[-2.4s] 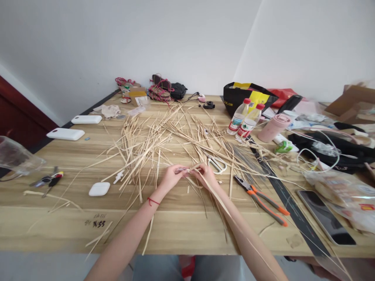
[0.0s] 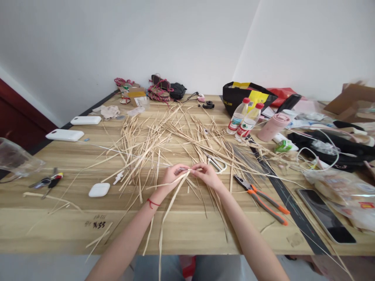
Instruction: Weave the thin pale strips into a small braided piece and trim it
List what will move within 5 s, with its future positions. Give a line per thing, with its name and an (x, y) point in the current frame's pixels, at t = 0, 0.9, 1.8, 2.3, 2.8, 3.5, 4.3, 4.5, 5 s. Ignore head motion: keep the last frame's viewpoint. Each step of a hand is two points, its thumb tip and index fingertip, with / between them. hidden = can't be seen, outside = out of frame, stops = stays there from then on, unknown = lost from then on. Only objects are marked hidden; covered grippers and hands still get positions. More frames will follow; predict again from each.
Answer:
left hand: (189, 172)/(190, 170) (188, 173)/(191, 167) (187, 173)/(184, 164) (185, 170)/(184, 182) (187, 170)/(189, 164) (189, 172)/(191, 166) (181, 168)/(183, 160) (185, 167)/(187, 166) (184, 166)/(185, 166)
right hand: (192, 172)/(191, 170) (192, 173)/(191, 170) (195, 168)/(195, 170) (195, 168)/(195, 169) (199, 167)/(198, 168) (197, 167)/(196, 168) (199, 165)/(198, 166) (198, 165)/(197, 166) (196, 167)/(195, 168)

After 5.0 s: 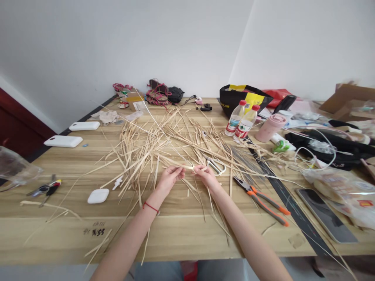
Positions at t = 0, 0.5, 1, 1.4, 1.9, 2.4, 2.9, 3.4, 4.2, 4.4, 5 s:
left hand: (183, 170)/(184, 169) (181, 167)/(182, 167) (179, 167)/(181, 165) (174, 164)/(174, 163) (171, 164)/(171, 161) (166, 164)/(166, 161) (169, 166)/(169, 160) (172, 166)/(170, 162) (170, 164)/(170, 162) (171, 163)/(171, 161) (175, 166)/(172, 163)

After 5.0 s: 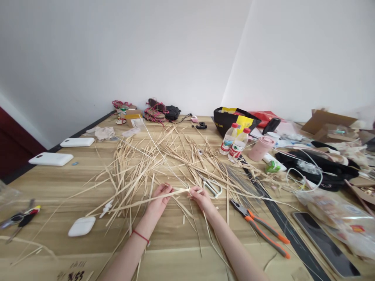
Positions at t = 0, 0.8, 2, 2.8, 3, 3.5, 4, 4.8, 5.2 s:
small braid of thin pale strips: (186, 190) (186, 192) (187, 190) (185, 192) (184, 192) (182, 196) (181, 197) (179, 198) (179, 200)
left hand: (171, 189)/(168, 185) (179, 194)/(176, 191) (176, 192)/(183, 190) (178, 191)/(178, 190) (176, 192)/(178, 192) (176, 191)/(175, 191) (177, 193)/(179, 190) (181, 196)/(181, 195) (181, 192)/(179, 199)
right hand: (191, 192)/(191, 194) (191, 194)/(190, 194) (193, 192)/(192, 192) (190, 194)/(190, 196) (190, 194)/(190, 196) (188, 197)/(187, 198) (187, 198)/(186, 200) (185, 202)/(184, 203) (184, 202)/(183, 204)

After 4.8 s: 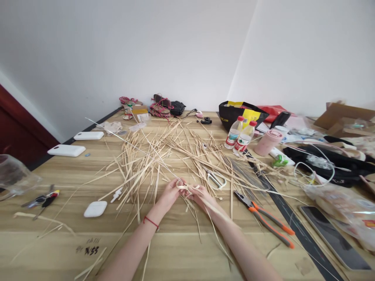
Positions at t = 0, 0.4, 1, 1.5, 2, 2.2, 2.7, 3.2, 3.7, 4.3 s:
left hand: (185, 185)/(185, 185) (185, 182)/(183, 188) (185, 183)/(182, 185) (185, 184)/(185, 175) (186, 186)/(184, 186) (186, 188)/(183, 188) (187, 186)/(185, 183) (187, 185)/(185, 188) stops

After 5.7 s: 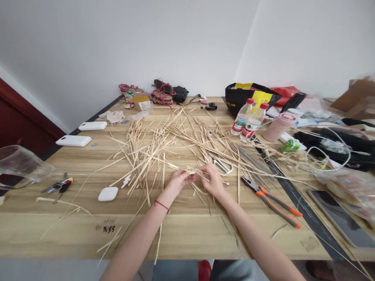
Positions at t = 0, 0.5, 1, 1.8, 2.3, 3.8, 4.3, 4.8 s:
left hand: (193, 173)/(194, 172) (193, 174)/(193, 172) (194, 172)/(194, 171) (191, 170)/(190, 166) (191, 170)/(189, 165) (190, 169)/(187, 164) (190, 170)/(183, 158) (189, 169)/(185, 159)

